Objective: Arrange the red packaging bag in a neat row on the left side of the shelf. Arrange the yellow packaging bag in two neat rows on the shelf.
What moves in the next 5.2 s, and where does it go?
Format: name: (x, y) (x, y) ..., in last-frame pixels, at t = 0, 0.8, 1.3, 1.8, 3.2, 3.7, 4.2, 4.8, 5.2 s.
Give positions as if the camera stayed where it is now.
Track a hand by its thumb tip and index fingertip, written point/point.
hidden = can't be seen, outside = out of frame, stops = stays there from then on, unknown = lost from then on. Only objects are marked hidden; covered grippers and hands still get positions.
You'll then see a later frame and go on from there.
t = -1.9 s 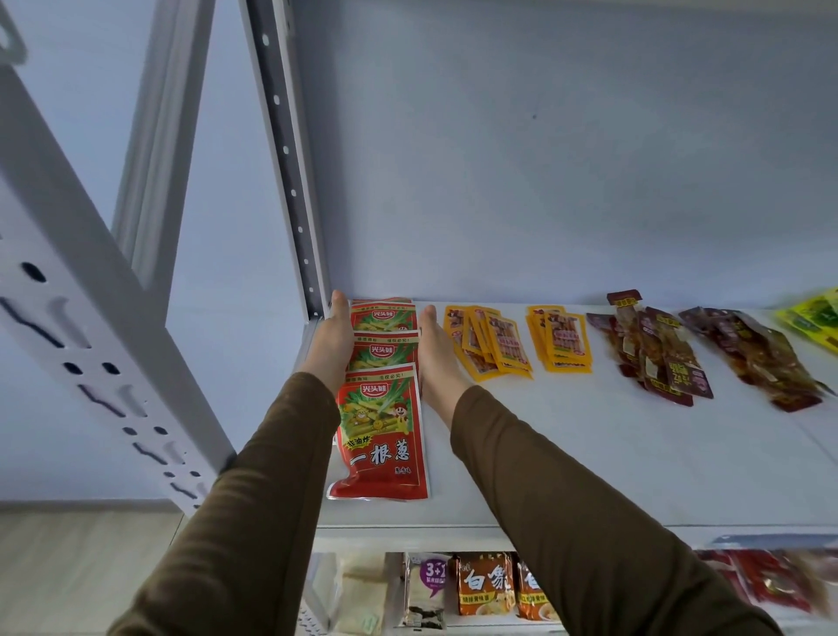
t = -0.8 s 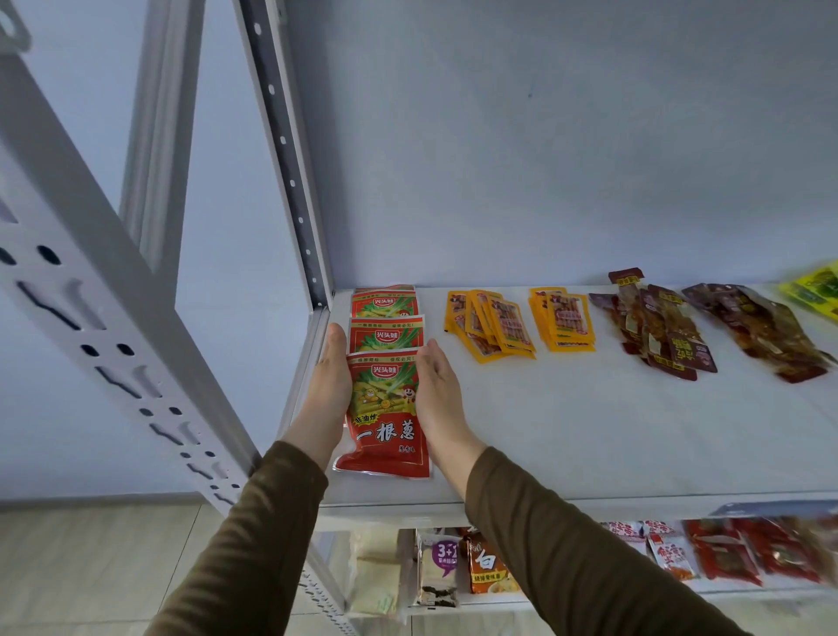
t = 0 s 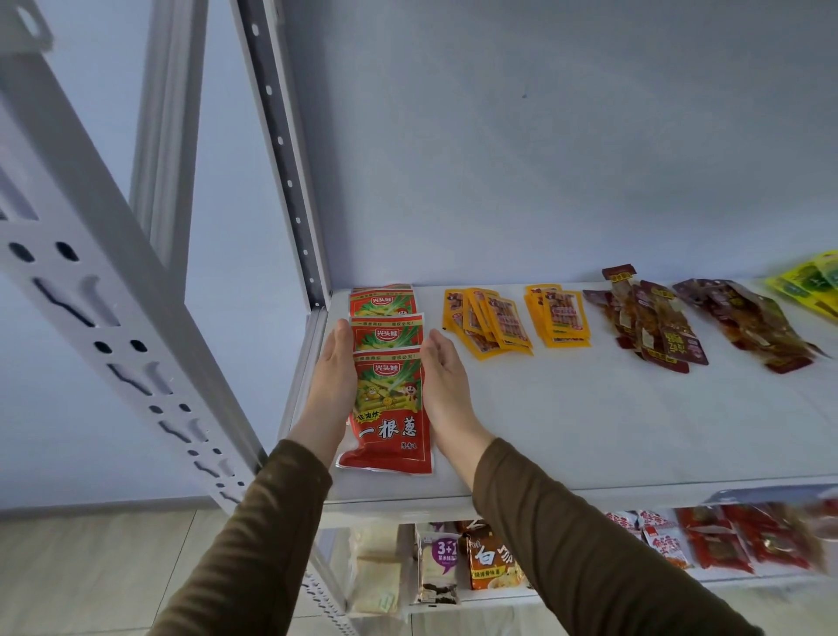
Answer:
red snack bags: (388, 383) (364, 363) stops
yellow snack packet: hidden hidden hidden (642, 291) (630, 329) stops
left hand: (345, 316)/(370, 326) (477, 290)/(458, 283) (473, 318)/(467, 297) (468, 307)/(450, 308) (464, 291)/(477, 299) (455, 312)/(463, 297) (449, 289)/(453, 290) (462, 291)/(463, 294) (457, 295)/(464, 295)
right hand: (427, 339)/(425, 330) (521, 292)/(522, 285) (502, 319)/(500, 297) (484, 312)/(493, 298) (497, 291)/(505, 270) (501, 295)/(498, 275) (492, 288)/(495, 288) (497, 290)/(492, 282) (499, 298)/(492, 283)

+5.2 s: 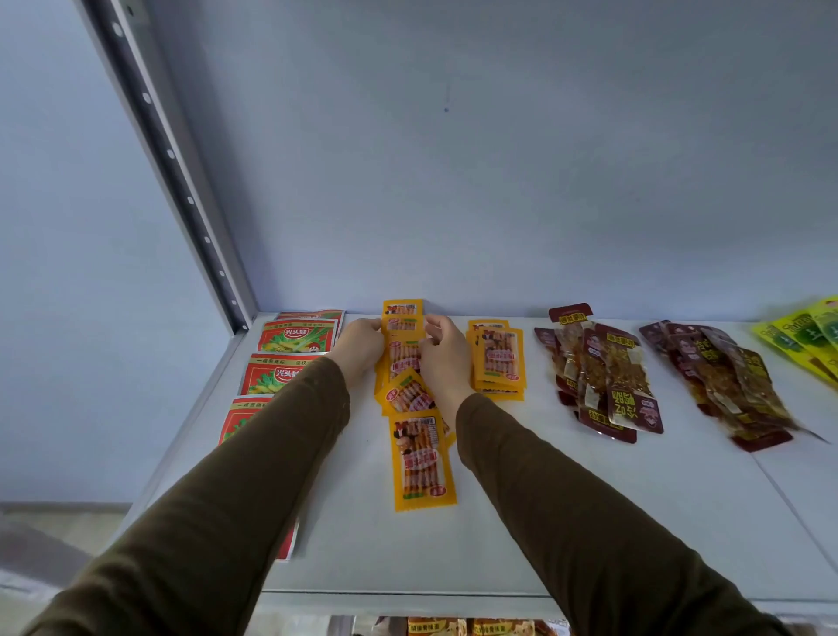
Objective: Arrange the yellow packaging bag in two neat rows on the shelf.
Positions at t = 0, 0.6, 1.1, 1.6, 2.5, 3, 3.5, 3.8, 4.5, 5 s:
bunch of yellow snack packets: (405, 355) (401, 364) (401, 369) (400, 378) (400, 384) (399, 384) (400, 383) (401, 383) (401, 385) (399, 377)
yellow snack packet: (422, 460) (422, 460) (422, 460) (422, 460) (422, 460) (422, 460) (422, 460) (422, 460) (383, 544) (402, 492)
left hand: (381, 329)/(395, 328) (376, 322)/(391, 338) (374, 337)/(388, 358) (373, 374)/(384, 388) (372, 366)/(383, 376) (361, 361)/(372, 372) (368, 354)/(387, 383) (368, 355)/(390, 374) (363, 393)/(385, 408) (386, 428)/(388, 423)
right hand: (427, 335)/(424, 316) (428, 343)/(430, 328) (429, 358)/(431, 342) (437, 396)/(432, 387) (426, 370)/(431, 361) (432, 387)/(431, 364) (428, 393)/(423, 367) (426, 395)/(421, 370) (376, 483)/(411, 435) (391, 451)/(408, 438)

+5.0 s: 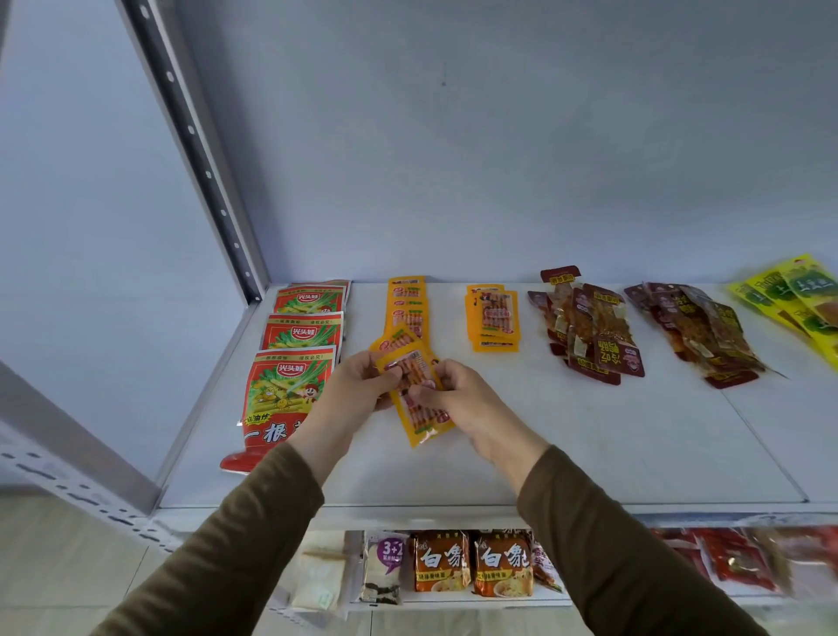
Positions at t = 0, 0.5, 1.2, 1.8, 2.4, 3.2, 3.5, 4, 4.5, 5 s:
yellow snack packet: (419, 392) (432, 383) (435, 371) (423, 388) (411, 384) stops
left hand: (397, 372)/(399, 368) (388, 361)/(381, 340) (399, 382)/(382, 366) (406, 324)/(408, 321) (413, 308)/(417, 306) (378, 292)/(398, 311) (373, 273)/(370, 295) (377, 259)/(397, 287) (392, 245)/(392, 260) (474, 275)/(479, 292)
right hand: (403, 391)/(417, 381) (434, 358)/(437, 364) (440, 347)/(443, 353) (429, 372)/(436, 375) (416, 371)/(432, 369) (422, 298)/(427, 297) (443, 279)/(439, 283) (426, 265)/(409, 280) (441, 253)/(439, 250) (510, 299)/(510, 291)

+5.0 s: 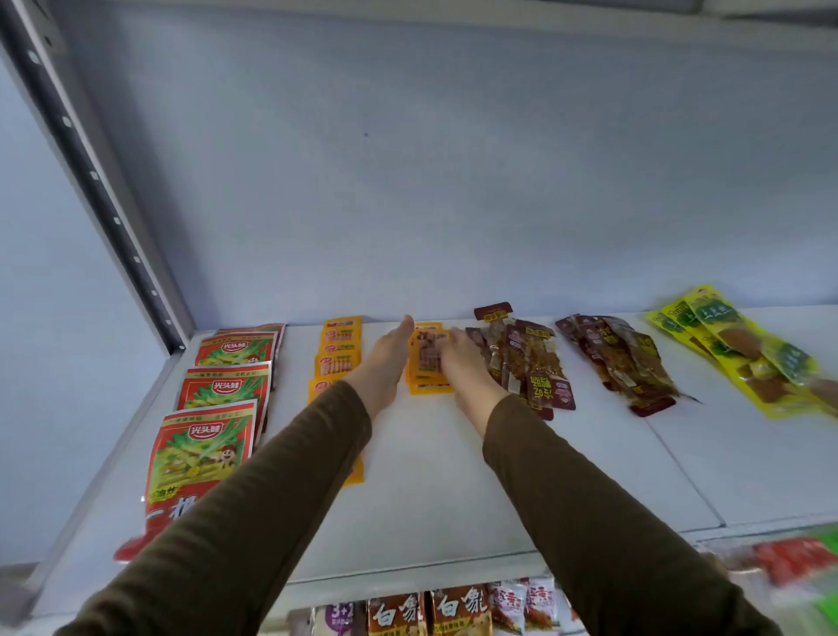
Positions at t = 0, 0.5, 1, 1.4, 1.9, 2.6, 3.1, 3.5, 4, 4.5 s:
stack of yellow snack packets: (429, 357) (431, 353) (429, 370) (430, 379) (431, 372) (431, 390) (433, 387) (435, 389) (433, 394) (433, 397)
left hand: (409, 316)/(416, 332) (417, 321)/(429, 334) (420, 353)/(417, 345) (421, 358)/(418, 353) (422, 340)/(418, 338) (420, 367)/(393, 349) (422, 374)/(416, 376) (423, 389)/(412, 368) (414, 365)/(396, 345) (415, 364)/(400, 338)
right hand: (445, 338)/(447, 329) (442, 332)/(429, 337) (439, 339)/(439, 338) (450, 348)/(447, 342) (451, 339)/(437, 336) (457, 369)/(456, 348) (452, 372)/(460, 346) (445, 382)/(446, 350) (445, 371)/(447, 339) (447, 353)/(449, 329)

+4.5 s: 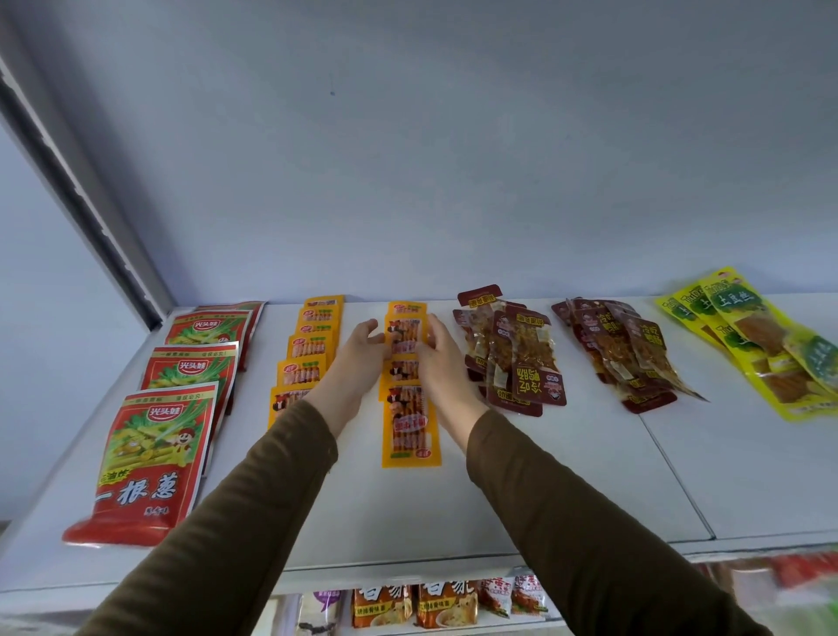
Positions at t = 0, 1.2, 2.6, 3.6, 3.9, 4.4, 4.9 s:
stack of yellow snack packets: (407, 384) (407, 399) (412, 403) (412, 404) (412, 406) (412, 386) (408, 371)
left hand: (388, 349)/(376, 321) (372, 349)/(360, 331) (401, 334)/(389, 308) (408, 426)/(381, 394) (403, 434)/(385, 396) (397, 379)/(385, 351) (396, 368)/(372, 340)
right hand: (422, 339)/(429, 312) (429, 351)/(426, 326) (417, 334)/(436, 299) (405, 430)/(431, 363) (407, 430)/(439, 352) (423, 384)/(458, 328) (424, 371)/(436, 327)

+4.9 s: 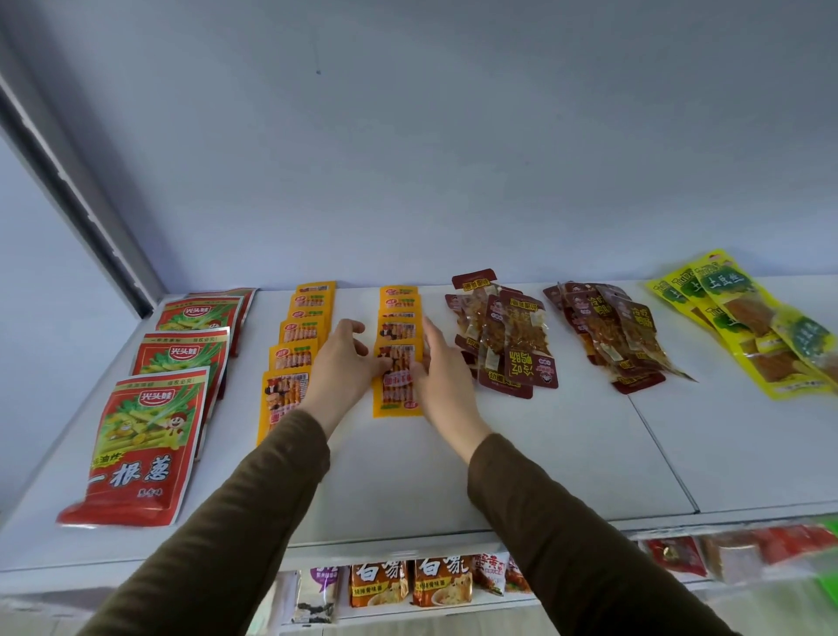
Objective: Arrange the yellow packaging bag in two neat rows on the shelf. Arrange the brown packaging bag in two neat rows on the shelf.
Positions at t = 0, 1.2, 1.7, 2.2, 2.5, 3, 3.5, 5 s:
bunch of brown snack packets: (501, 336) (501, 336) (501, 336) (501, 336) (479, 328) (496, 331) (501, 367) (492, 371)
left hand: (388, 353)/(364, 325) (369, 307)/(396, 323) (368, 275)/(374, 292) (394, 281)/(387, 272) (436, 299)/(425, 279) (511, 322)/(471, 285) (520, 367)/(488, 326) (469, 312)/(476, 302)
right hand: (416, 355)/(427, 311) (422, 307)/(420, 302) (416, 273)/(415, 276) (401, 293)/(409, 273) (502, 301)/(501, 280) (529, 329)/(532, 300) (522, 371)/(531, 327) (508, 298)/(516, 272)

